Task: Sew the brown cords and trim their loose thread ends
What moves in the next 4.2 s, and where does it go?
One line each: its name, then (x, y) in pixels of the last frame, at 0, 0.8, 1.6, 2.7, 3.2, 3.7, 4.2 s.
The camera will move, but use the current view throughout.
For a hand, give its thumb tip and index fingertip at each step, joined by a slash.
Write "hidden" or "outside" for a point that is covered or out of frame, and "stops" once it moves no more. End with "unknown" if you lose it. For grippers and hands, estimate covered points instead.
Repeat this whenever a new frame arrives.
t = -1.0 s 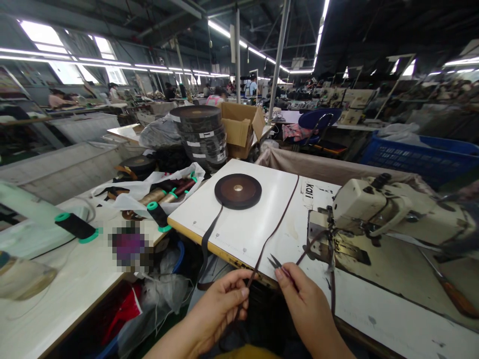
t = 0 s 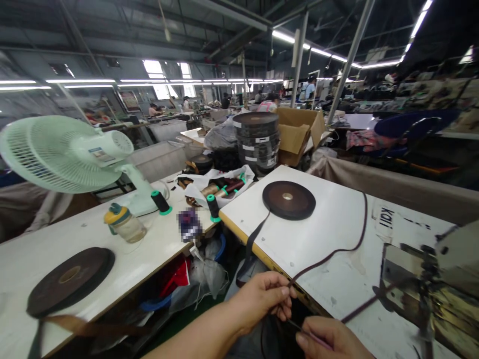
small thread snips: (308, 334) (306, 318) (327, 315) (306, 297) (321, 303) (317, 317) (327, 305)
long narrow brown cord: (290, 285) (285, 269) (288, 277) (296, 282) (297, 291) (298, 304) (303, 295)
left hand: (295, 289)/(293, 295) (288, 271)/(290, 276) (293, 287)/(296, 280) (301, 291)/(298, 291) (303, 305)/(305, 294) (300, 320)/(309, 296) (303, 297)/(298, 301)
right hand: (292, 325)/(304, 352) (299, 311)/(289, 334) (308, 306)/(305, 323) (315, 307)/(310, 300) (309, 299)/(310, 303) (295, 310)/(295, 314) (313, 293)/(308, 293)

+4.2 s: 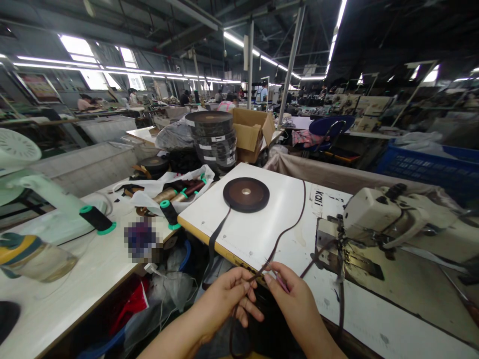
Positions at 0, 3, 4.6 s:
long narrow brown cord: (257, 276) (235, 265) (248, 291)
left hand: (255, 279)/(254, 284) (266, 303)/(268, 317) (259, 279)/(258, 284)

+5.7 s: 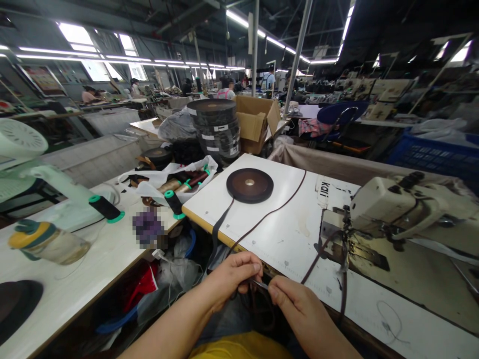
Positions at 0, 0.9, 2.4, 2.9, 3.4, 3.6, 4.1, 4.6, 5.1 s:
small thread snips: (263, 285) hidden hidden (359, 290) (345, 287) (340, 285) (346, 275) (346, 273) (295, 279)
long narrow brown cord: (253, 279) (255, 295) (237, 247) (252, 246) (269, 257) (271, 258) (278, 262) (271, 252) (269, 260)
left hand: (264, 263)/(260, 272) (270, 272)/(268, 279) (207, 223)/(212, 232) (193, 219)/(192, 223) (210, 228)/(210, 223) (248, 255)/(253, 245) (256, 269)/(256, 264) (256, 259)/(253, 261) (267, 265)/(268, 260)

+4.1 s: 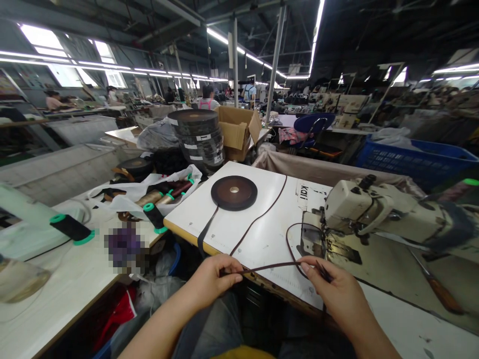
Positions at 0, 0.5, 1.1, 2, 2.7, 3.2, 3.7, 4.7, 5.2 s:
small thread snips: (323, 272) (322, 270) (278, 283) (278, 276) (275, 277) (272, 277) (274, 280) hidden hidden
long narrow brown cord: (262, 267) (255, 258) (253, 267) (256, 270) (259, 276) (249, 275) (254, 282) (245, 263) (227, 237)
left hand: (241, 277)/(241, 273) (241, 267)/(238, 270) (250, 273)/(253, 267) (256, 273)/(254, 280) (256, 280)/(260, 279) (247, 271)/(251, 267) (248, 288)/(254, 275) (248, 262)/(247, 279) (227, 227)/(218, 246)
right hand: (302, 263)/(299, 261) (301, 259)/(298, 243) (263, 274)/(257, 276) (258, 272)/(258, 277) unknown

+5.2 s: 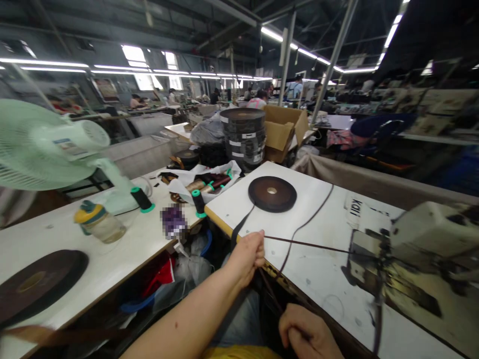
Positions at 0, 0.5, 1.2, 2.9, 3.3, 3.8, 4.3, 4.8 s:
long narrow brown cord: (266, 237) (269, 229) (259, 230) (253, 237) (259, 260) (321, 256) (352, 257) (353, 255)
left hand: (268, 228)/(256, 244) (270, 230)/(261, 235) (255, 233)/(255, 232) (237, 232)/(232, 232) (248, 257)/(246, 257) (325, 254)/(325, 247) (373, 258)/(357, 257) (365, 255)/(352, 254)

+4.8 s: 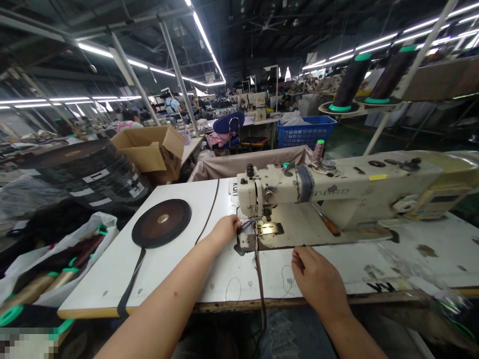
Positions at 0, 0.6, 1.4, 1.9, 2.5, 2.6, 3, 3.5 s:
small thread snips: hidden hidden hidden hidden (300, 262) (303, 264) (327, 288) (305, 261)
long narrow brown cord: (241, 225) (246, 226) (244, 224) (229, 227) (201, 251) (201, 255) (214, 251) (204, 262)
left hand: (243, 221)/(239, 226) (248, 224)/(243, 227) (244, 218)/(240, 219) (234, 227)/(228, 231) (201, 256)/(200, 259) (199, 261)/(199, 262) (219, 267)/(222, 262) (254, 261)/(252, 261)
right hand: (298, 257)/(295, 259) (299, 257)/(295, 259) (300, 260)/(297, 262) (300, 260)/(296, 262) (300, 258)/(295, 256) (299, 259)/(292, 254) (322, 279)/(317, 273) (303, 254)/(298, 254)

